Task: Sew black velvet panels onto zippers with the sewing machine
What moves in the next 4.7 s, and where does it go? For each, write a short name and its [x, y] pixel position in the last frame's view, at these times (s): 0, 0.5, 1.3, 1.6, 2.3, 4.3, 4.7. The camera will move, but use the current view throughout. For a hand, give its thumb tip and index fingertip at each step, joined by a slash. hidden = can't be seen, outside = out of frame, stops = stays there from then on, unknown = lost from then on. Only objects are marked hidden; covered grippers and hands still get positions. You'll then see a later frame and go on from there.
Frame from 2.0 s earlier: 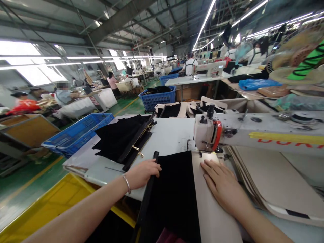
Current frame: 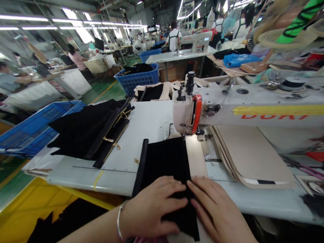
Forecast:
black velvet panel with zipper: [165, 172] [165, 175] [164, 154] [163, 151] [163, 132] [165, 111] [150, 93]
beige fabric panel: [198, 177] [200, 184] [192, 159] [192, 154] [191, 144] hidden [165, 91]
left hand: [182, 228]/[190, 198] [183, 202]/[194, 182] [180, 192]/[188, 189] [180, 187]/[187, 187] [180, 163]/[185, 162] [157, 105]/[156, 104] [157, 113]/[154, 109]
right hand: [196, 199]/[188, 182] [205, 220]/[192, 202] [200, 195]/[190, 182] [200, 195]/[191, 183] [195, 177]/[188, 164] [190, 152]/[188, 141] [191, 159]/[187, 148]

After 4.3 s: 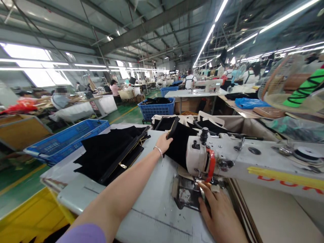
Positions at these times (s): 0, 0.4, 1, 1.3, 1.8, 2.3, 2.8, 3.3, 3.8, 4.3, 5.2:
black velvet panel with zipper: [178, 143] [167, 125] stops
black velvet panel with zipper: [112, 150] [112, 150] [112, 150] [112, 150] [112, 150] [112, 150] [112, 150] [112, 150] [107, 147] [163, 226] outside
beige fabric panel: [281, 216] [281, 216] [281, 216] [284, 226] outside outside outside outside [196, 242] stops
left hand: [172, 138]/[171, 137] [171, 146]/[168, 141] [171, 190]/[173, 181] [176, 198]/[179, 190] outside/[225, 216] [193, 234]/[198, 208] [197, 207]/[203, 197] [197, 205]/[202, 194] [124, 159]/[125, 152] [126, 213]/[139, 218] [192, 187]/[192, 188]
right hand: [202, 200]/[201, 185] [204, 212]/[200, 195] outside/[271, 218] [277, 242]/[273, 220] unknown

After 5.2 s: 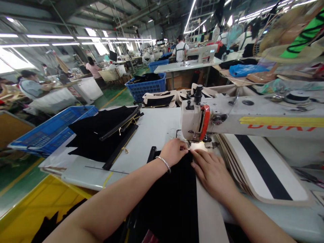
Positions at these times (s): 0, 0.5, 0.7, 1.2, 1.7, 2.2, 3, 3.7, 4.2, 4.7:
black velvet panel with zipper: [172, 199] [175, 194] [174, 194] [173, 193] [171, 184] [170, 186] [171, 168] [170, 145] [171, 132] [170, 124]
beige fabric panel: [209, 202] [209, 201] [209, 201] [208, 201] [206, 184] [206, 189] [204, 173] [201, 157] [199, 148] [199, 144]
left hand: [187, 151]/[187, 152] [186, 145]/[186, 146] [186, 148]/[188, 147] [189, 156]/[192, 152] [185, 241]/[195, 226] [181, 237]/[189, 233] [189, 212]/[197, 201] [187, 180]/[192, 178] [185, 159]/[191, 158] [186, 147]/[189, 148]
right hand: [195, 165]/[192, 151] [193, 165]/[192, 150] [193, 166]/[192, 152] [194, 165]/[192, 154] [205, 229]/[198, 205] outside/[200, 225] [209, 220]/[197, 206] [199, 194]/[194, 178] [195, 175]/[193, 160] [191, 164]/[192, 150]

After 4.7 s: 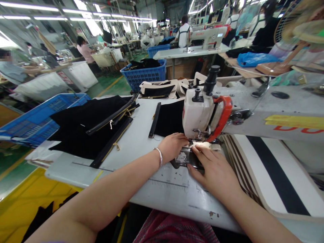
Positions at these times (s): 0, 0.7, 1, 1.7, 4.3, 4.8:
black velvet panel with zipper: [170, 119] [172, 120] [172, 117] [156, 91] stops
beige fabric panel: [201, 144] [196, 144] [185, 145] [173, 89] stops
black velvet panel with zipper: [92, 115] [92, 115] [92, 115] [92, 115] [92, 115] [127, 141]
left hand: [186, 145]/[190, 146] [168, 126]/[173, 122] [166, 108]/[163, 108] [165, 135]/[163, 127] [157, 141]/[164, 135] unknown
right hand: [191, 166]/[193, 149] [193, 165]/[193, 149] [193, 164]/[195, 147] [231, 184]/[235, 163] [198, 180]/[195, 165] [198, 173]/[195, 158]

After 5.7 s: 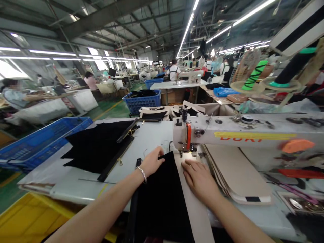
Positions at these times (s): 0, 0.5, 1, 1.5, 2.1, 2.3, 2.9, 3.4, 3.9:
black velvet panel with zipper: [162, 199] [167, 201] [165, 200] [166, 202] [163, 190] [163, 188] [164, 180] [164, 165] [165, 153]
beige panel with striped side: [195, 206] [195, 206] [197, 201] [197, 202] [195, 192] [195, 192] [195, 184] [192, 175] [190, 163]
left hand: [165, 159]/[165, 155] [177, 159]/[177, 159] [180, 164]/[183, 162] [179, 164]/[183, 162] [174, 237]/[184, 232] [174, 238]/[183, 235] [183, 234]/[189, 206] [178, 203]/[184, 201] [177, 180]/[183, 179]
right hand: [187, 173]/[182, 165] [185, 172]/[183, 161] [184, 173]/[182, 161] [184, 172]/[183, 160] outside/[188, 216] outside/[189, 217] [193, 236]/[188, 208] [194, 215]/[187, 199] [190, 199]/[187, 183]

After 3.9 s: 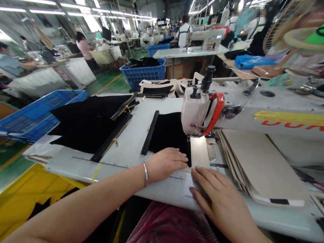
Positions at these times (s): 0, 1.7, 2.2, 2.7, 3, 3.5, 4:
black velvet panel with zipper: [168, 135] [157, 119] [158, 118] [156, 101] [155, 92] [156, 89] [156, 89]
beige panel with striped side: [199, 150] [194, 139] [197, 136] [177, 102] [166, 82] [173, 85] [173, 85]
right hand: [196, 190]/[193, 172] [189, 159]/[193, 147] [190, 158]/[195, 144] [194, 157]/[192, 147] [193, 156]/[192, 146] [197, 156]/[192, 147] [194, 158]/[189, 144]

